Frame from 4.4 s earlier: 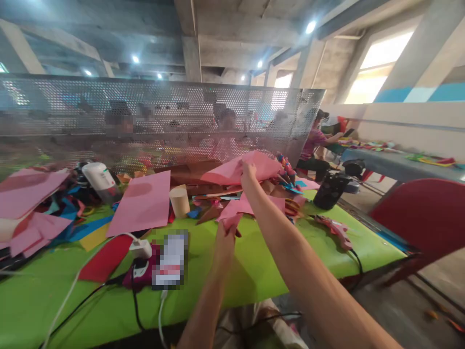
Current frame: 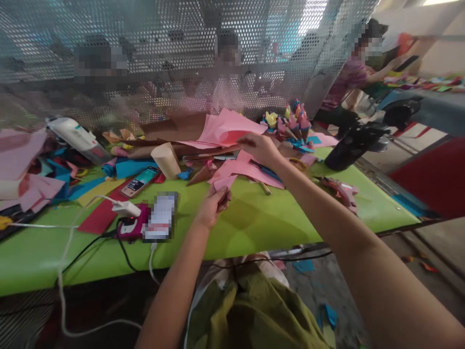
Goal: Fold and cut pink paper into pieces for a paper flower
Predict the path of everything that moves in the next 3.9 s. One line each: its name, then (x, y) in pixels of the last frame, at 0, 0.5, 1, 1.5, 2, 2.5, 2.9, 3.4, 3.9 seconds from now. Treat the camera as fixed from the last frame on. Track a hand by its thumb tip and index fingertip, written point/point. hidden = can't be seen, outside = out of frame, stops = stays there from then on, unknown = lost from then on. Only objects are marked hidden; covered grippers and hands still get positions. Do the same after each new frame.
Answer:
small folded pink paper: (225, 183) (233, 188) (231, 177) (235, 183) (241, 187) (250, 186) (251, 185) (238, 183) (238, 182)
left hand: (231, 188)/(225, 189) (238, 189)/(232, 187) (228, 183)/(227, 181) (237, 177)/(244, 177) (249, 189)/(248, 197) (244, 187)/(243, 201) (242, 188)/(241, 197) (235, 181)/(236, 191) (235, 182)/(237, 190)
right hand: (243, 148)/(237, 146) (242, 189)/(248, 196) (242, 186)/(244, 194) (234, 194)/(238, 203) (240, 187)/(241, 181) (249, 180)/(252, 181) (252, 176)/(256, 179) (244, 181)/(245, 188) (238, 189)/(243, 193)

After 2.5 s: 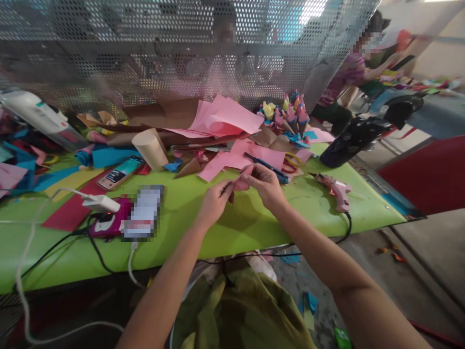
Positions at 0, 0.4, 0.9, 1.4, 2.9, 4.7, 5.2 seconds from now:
small folded pink paper: (242, 181) (243, 181) (230, 178) (229, 177) (214, 171) hidden (207, 173)
red and yellow scissors: (291, 162) (291, 162) (291, 162) (291, 162) hidden (254, 194) (245, 203)
left hand: (236, 182)/(234, 197) (233, 183)/(232, 193) (227, 176)/(228, 186) (226, 177)/(228, 185) (216, 170)/(212, 183) unknown
right hand: (241, 175)/(244, 176) (245, 171)/(249, 174) (236, 176)/(237, 183) (229, 184)/(235, 189) (279, 161)/(274, 157) (247, 207)/(238, 184) (233, 212)/(231, 197)

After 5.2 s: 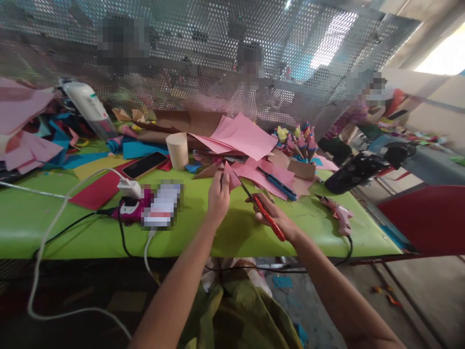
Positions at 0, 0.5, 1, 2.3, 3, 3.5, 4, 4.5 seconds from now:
small folded pink paper: (231, 176) (232, 178) (232, 178) (237, 181) (238, 180) (234, 180) (236, 177) (244, 182)
red and yellow scissors: (262, 208) (260, 209) (259, 209) (259, 207) (261, 202) (307, 164) (296, 164) (301, 169)
left hand: (228, 174)/(229, 182) (230, 174)/(230, 185) (229, 173)/(229, 185) (236, 178)/(236, 188) (236, 177)/(236, 187) (236, 173)/(233, 184) (241, 179)/(238, 184) (243, 180)/(243, 180)
right hand: (252, 214)/(246, 203) (250, 214)/(245, 205) (248, 211)/(244, 206) (246, 206)/(244, 202) (250, 200)/(250, 200) (302, 172)/(301, 163) (294, 165)/(291, 159) (256, 176)/(251, 185)

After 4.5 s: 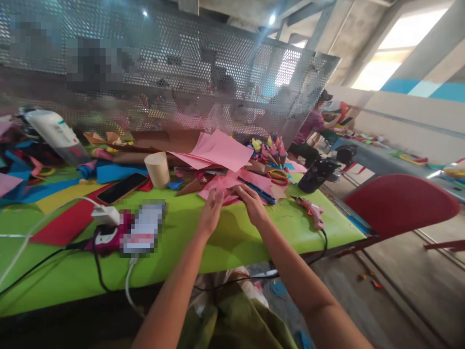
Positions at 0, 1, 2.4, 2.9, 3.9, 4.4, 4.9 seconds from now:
small folded pink paper: (227, 194) (231, 195) (240, 192) (201, 191) (189, 199) stops
blue utility knife: (259, 192) (259, 192) hidden (256, 189) (273, 176) (278, 182) (270, 191)
pink paper rectangle: (256, 182) (256, 182) (256, 182) (256, 182) (251, 183) (253, 173) (216, 142)
left hand: (225, 193)/(225, 193) (226, 192)/(223, 199) (233, 199)/(234, 200) (193, 193)/(195, 187) (229, 191)/(235, 189) (224, 173)/(227, 173) (194, 164)/(190, 165)
right hand: (235, 187)/(232, 196) (235, 197)/(236, 196) (238, 198)/(240, 196) (259, 193)/(256, 188) (275, 184)/(273, 176) (275, 184)/(272, 178) (240, 203)/(231, 196)

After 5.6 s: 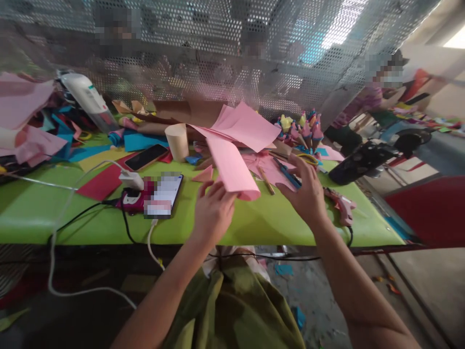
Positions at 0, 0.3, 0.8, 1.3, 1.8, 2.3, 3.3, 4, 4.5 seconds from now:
pink paper rectangle: (231, 165) (244, 202) (254, 218) (244, 211) (253, 204) (265, 200) (280, 193) (289, 191) (292, 191)
left hand: (231, 196)/(239, 195) (237, 222)/(246, 220) (227, 239)/(242, 225) (238, 231)/(246, 224) (254, 231)/(260, 230) (254, 199)/(252, 200) (251, 196)/(248, 198) stops
right hand: (276, 183)/(285, 157) (270, 217)/(262, 197) (269, 220)/(262, 223) (294, 223)/(279, 206) (285, 226)/(276, 222) (288, 217)/(286, 220) (286, 214)/(289, 220) (291, 217)/(285, 217) (295, 226)/(289, 218)

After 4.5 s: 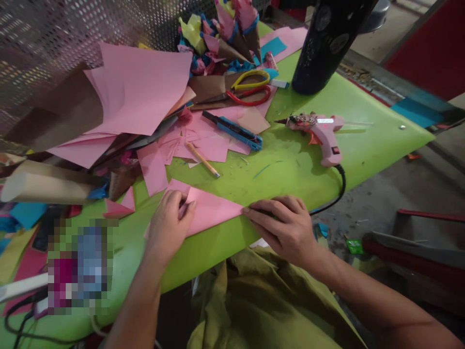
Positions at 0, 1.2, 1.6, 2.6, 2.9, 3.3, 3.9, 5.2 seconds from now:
pink paper rectangle: (202, 209) (202, 211) (200, 211) (184, 217) (185, 215) (186, 215) (190, 214) (192, 245)
left hand: (191, 203)/(187, 206) (194, 204)/(191, 194) (195, 205)/(192, 192) (224, 251)/(223, 218) (223, 252)/(220, 218) (197, 263)/(195, 230) (169, 281)/(164, 251) (190, 280)/(195, 249)
right hand: (254, 220)/(244, 212) (256, 221)/(243, 214) (256, 221)/(243, 214) (240, 233)/(223, 220) (236, 243)/(220, 223) (241, 243)/(226, 224) (243, 241)/(228, 225) (216, 264)/(207, 243)

